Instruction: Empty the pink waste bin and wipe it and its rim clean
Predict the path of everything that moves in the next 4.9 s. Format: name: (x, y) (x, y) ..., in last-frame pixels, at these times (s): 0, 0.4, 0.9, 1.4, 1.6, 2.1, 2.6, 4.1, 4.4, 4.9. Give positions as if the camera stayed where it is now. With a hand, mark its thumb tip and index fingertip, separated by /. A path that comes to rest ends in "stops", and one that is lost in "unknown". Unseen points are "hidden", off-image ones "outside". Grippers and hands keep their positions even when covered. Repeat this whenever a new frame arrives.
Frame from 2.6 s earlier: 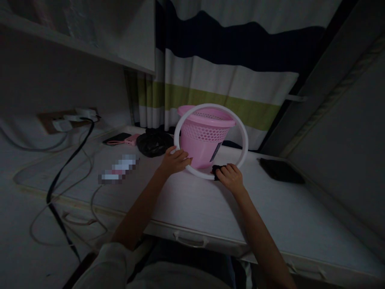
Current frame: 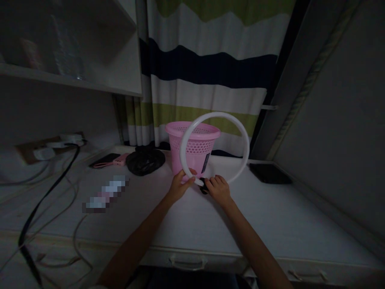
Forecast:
white plastic bin rim ring: (215, 149) (216, 149) (212, 148) (221, 150) (214, 148) (221, 150) (207, 152) (218, 149) (222, 149) (216, 150)
left hand: (195, 177)/(193, 172) (193, 176)/(194, 169) (182, 169)/(183, 165) (205, 187)/(205, 180) (187, 172)/(189, 168) (207, 190)/(206, 179) (184, 168)/(188, 164) (190, 176)/(194, 171) (200, 184)/(202, 177) (197, 184)/(199, 177)

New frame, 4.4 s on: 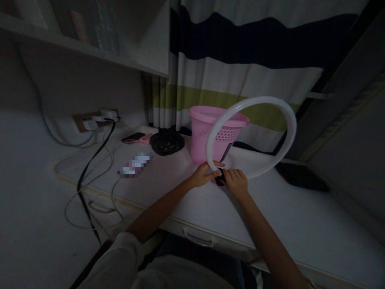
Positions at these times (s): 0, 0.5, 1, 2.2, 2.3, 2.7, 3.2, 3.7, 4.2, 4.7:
white plastic bin rim ring: (251, 139) (243, 139) (236, 139) (246, 139) (246, 139) (234, 138) (249, 135) (224, 139) (237, 136) (236, 136)
black cleaning cloth: (220, 177) (223, 177) (224, 177) (224, 179) (224, 177) (224, 175) (227, 175) (224, 173) (229, 174) (230, 173)
left hand: (221, 172)/(224, 166) (219, 172)/(221, 165) (209, 161)/(212, 155) (224, 177)/(226, 168) (219, 169)/(221, 163) (204, 154)/(209, 151) (216, 169)/(218, 161) (186, 142)/(193, 142) (223, 178)/(221, 171) (205, 153)/(205, 150)
right hand: (219, 177)/(223, 171) (222, 176)/(224, 172) (225, 175)/(225, 171) (222, 176)/(225, 171) (223, 175)/(225, 171) (226, 174)/(225, 170) (227, 174)/(227, 169) (227, 175)/(223, 170) (229, 174)/(226, 170) (231, 173)/(227, 167)

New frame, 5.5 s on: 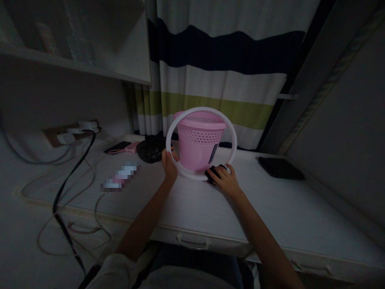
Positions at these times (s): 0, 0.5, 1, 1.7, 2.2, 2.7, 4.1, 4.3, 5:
white plastic bin rim ring: (202, 144) (206, 147) (215, 151) (219, 154) (226, 159) (228, 155) (219, 165) (221, 166) (234, 166)
black cleaning cloth: (214, 174) (204, 184) (191, 176) (201, 185) (200, 185) (193, 173) (196, 162) (197, 161) (205, 171)
right hand: (212, 179)/(208, 170) (202, 174)/(205, 176) (187, 162)/(184, 170) (196, 176)/(199, 177) (195, 173)/(196, 180) (189, 158)/(185, 169) (199, 186)/(201, 182) (203, 197)/(204, 193) (219, 210)/(226, 205)

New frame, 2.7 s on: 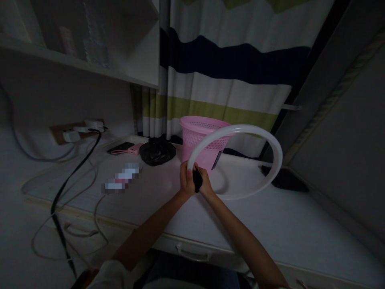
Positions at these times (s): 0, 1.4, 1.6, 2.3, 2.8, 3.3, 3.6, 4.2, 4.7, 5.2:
white plastic bin rim ring: (235, 163) (225, 173) (227, 173) (241, 174) (229, 178) (225, 177) (220, 184) (203, 165) (210, 163) (211, 173)
black cleaning cloth: (197, 179) (202, 168) (203, 167) (212, 178) (204, 183) (193, 202) (179, 186) (164, 195) (188, 210) (177, 206)
left hand: (190, 169)/(193, 164) (202, 162)/(197, 167) (204, 162)/(199, 166) (207, 171)/(209, 168) (200, 187)/(201, 183) (203, 206)/(201, 197) (183, 187)/(182, 183) (169, 194)/(166, 187) (195, 213)/(190, 205) (183, 207)/(180, 199)
right hand: (194, 163)/(189, 174) (203, 193)/(205, 189) (206, 205)/(207, 200) (222, 220)/(230, 214) (218, 219)/(225, 213) (210, 218)/(219, 212) (213, 233)/(221, 224) (228, 216)/(232, 206) (227, 206)/(233, 197) (238, 208)/(247, 196)

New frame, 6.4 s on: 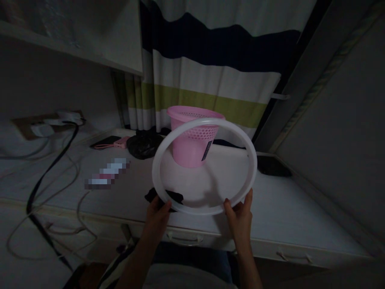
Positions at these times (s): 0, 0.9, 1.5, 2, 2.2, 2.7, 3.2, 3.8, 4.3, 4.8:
white plastic bin rim ring: (205, 166) (202, 157) (208, 167) (205, 162) (211, 160) (218, 172) (214, 169) (213, 174) (218, 169) (209, 177)
black cleaning cloth: (165, 199) (177, 201) (170, 196) (188, 205) (189, 208) (173, 204) (190, 211) (177, 206) (191, 212) (169, 206)
left hand: (172, 200)/(169, 191) (181, 200)/(178, 193) (172, 197)/(170, 190) (191, 209)/(189, 200) (195, 213)/(191, 203) (177, 205)/(177, 196) (196, 212)/(194, 203) (182, 204)/(180, 198) (193, 216)/(190, 205) (171, 205)/(170, 199)
right hand: (226, 199)/(249, 188) (210, 202)/(227, 188) (225, 201)/(244, 191) (203, 211)/(220, 199) (207, 210)/(224, 200) (224, 209)/(240, 198) (211, 214)/(226, 203) (223, 210)/(230, 203) (212, 215)/(232, 205) (226, 212)/(260, 203)

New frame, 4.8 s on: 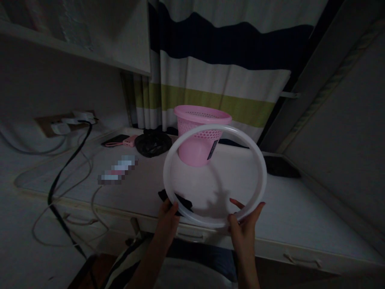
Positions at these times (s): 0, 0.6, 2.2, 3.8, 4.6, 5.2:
white plastic bin rim ring: (215, 176) (222, 171) (216, 197) (228, 208) (230, 211) (227, 191)
black cleaning cloth: (176, 202) (183, 209) (169, 196) (166, 192) (170, 209) (185, 207)
left hand: (178, 201)/(176, 196) (188, 209)/(184, 201) (172, 199)/(169, 189) (160, 187)/(162, 181) (168, 195)/(171, 191) (174, 201)/(175, 191)
right hand: (232, 210)/(267, 203) (220, 211)/(246, 204) (250, 219)/(265, 198) (259, 222)/(268, 203) (262, 225)/(274, 204) (256, 216)/(279, 205)

